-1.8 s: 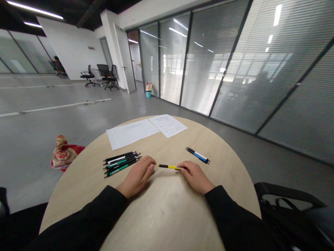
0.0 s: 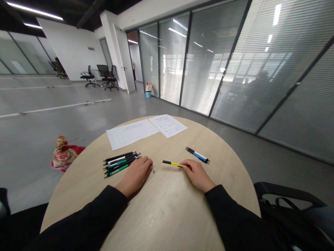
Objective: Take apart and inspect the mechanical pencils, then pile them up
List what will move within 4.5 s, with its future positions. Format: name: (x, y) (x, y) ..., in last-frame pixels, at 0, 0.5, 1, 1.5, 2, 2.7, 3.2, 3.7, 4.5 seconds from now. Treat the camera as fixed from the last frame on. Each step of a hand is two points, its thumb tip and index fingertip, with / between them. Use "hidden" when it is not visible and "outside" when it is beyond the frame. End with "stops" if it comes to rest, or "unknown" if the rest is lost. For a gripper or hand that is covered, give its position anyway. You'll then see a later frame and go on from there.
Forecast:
left hand: (152, 166)/(151, 169) (154, 167)/(155, 169) (155, 169)/(155, 172) (156, 170)/(155, 172) (156, 170)/(155, 173) (157, 169)/(157, 172) (157, 170)/(157, 172) (154, 167)/(155, 166) (155, 169)/(156, 170)

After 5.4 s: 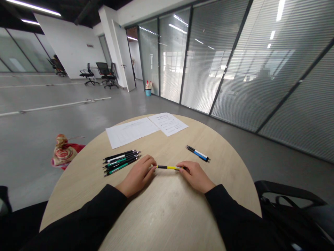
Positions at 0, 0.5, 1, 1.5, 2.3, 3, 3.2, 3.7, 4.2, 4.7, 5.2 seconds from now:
small metal pencil tip cone: (154, 172) (154, 172) (154, 168) (154, 163) (156, 166) stops
right hand: (180, 170)/(175, 169) (181, 168)/(178, 169) (181, 167)/(178, 168) (182, 166)/(179, 167) (180, 168)/(176, 168) (179, 168)/(176, 169) (179, 168)/(176, 169) (180, 164)/(178, 167) (180, 162)/(179, 169) (178, 166)/(178, 168) (180, 166)/(179, 167)

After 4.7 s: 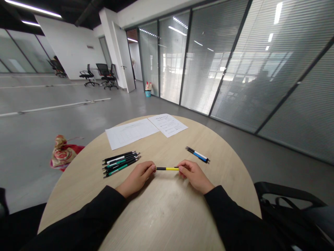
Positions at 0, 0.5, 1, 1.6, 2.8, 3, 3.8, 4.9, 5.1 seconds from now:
yellow mechanical pencil with black grip: (169, 169) (169, 168) (169, 169) (169, 169) (169, 170) (169, 169) (160, 173) stops
left hand: (157, 166)/(154, 176) (159, 172)/(158, 170) (159, 173)/(157, 176) (159, 172)/(156, 174) (159, 172)/(156, 177) (159, 171)/(156, 176) (163, 170)/(162, 173) (164, 173)/(165, 176) (164, 173)/(165, 176)
right hand: (178, 167)/(178, 169) (180, 167)/(179, 168) (180, 167)/(179, 168) (180, 166)/(180, 168) (180, 165)/(181, 168) (180, 165)/(180, 169) (163, 196)/(158, 196) (163, 195)/(162, 198) (163, 195)/(161, 198)

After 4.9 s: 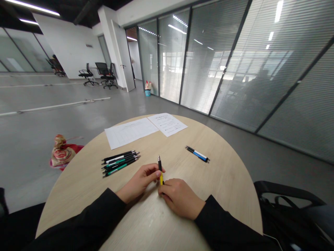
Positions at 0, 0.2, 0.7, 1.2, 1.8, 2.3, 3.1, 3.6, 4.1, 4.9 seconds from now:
yellow mechanical pencil with black grip: (161, 174) (161, 174) (161, 174) (161, 174) (158, 169) (158, 167) (165, 168) (166, 169) (185, 161) (196, 156)
left hand: (163, 173)/(164, 175) (163, 173)/(164, 176) (163, 173)/(164, 176) (163, 172)/(164, 176) (160, 166)/(159, 171) (158, 165)/(159, 165) (155, 166)/(154, 167) (155, 169)/(154, 171) (155, 170)/(155, 172) (155, 172)/(156, 173)
right hand: (163, 194)/(161, 198) (163, 195)/(160, 197) (162, 195)/(160, 197) (163, 194)/(160, 197) (166, 191)/(158, 187) (169, 181)/(164, 178) (179, 172)/(177, 171) (181, 172)/(179, 171) (199, 164)/(197, 166) (207, 164)/(206, 163)

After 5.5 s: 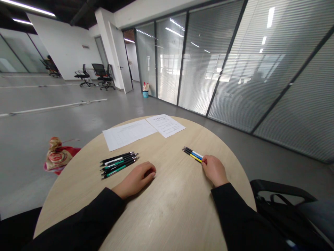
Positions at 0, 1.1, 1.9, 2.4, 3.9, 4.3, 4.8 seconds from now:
black mechanical pencil: hidden hidden hidden (146, 175) (162, 169) stops
left hand: (155, 173)/(155, 176) (148, 166)/(149, 167) (133, 159)/(137, 158) (147, 157)/(147, 159) (153, 171)/(152, 173) (151, 170)/(149, 172) (150, 168)/(148, 171)
right hand: (204, 162)/(203, 164) (199, 160)/(198, 162) (189, 165)/(187, 168) (175, 175)/(174, 177) (171, 170)/(169, 171) (174, 167)/(172, 167) (177, 167)/(174, 167)

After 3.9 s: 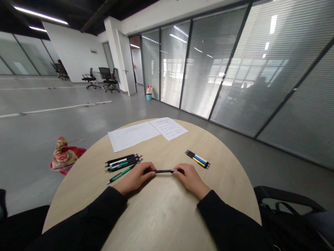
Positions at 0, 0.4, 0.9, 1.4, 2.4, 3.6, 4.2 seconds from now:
right hand: (174, 172)/(172, 173) (177, 170)/(175, 170) (180, 169)/(177, 170) (182, 168)/(179, 168) (181, 168)/(180, 167) (181, 166)/(181, 169) (182, 166)/(182, 171)

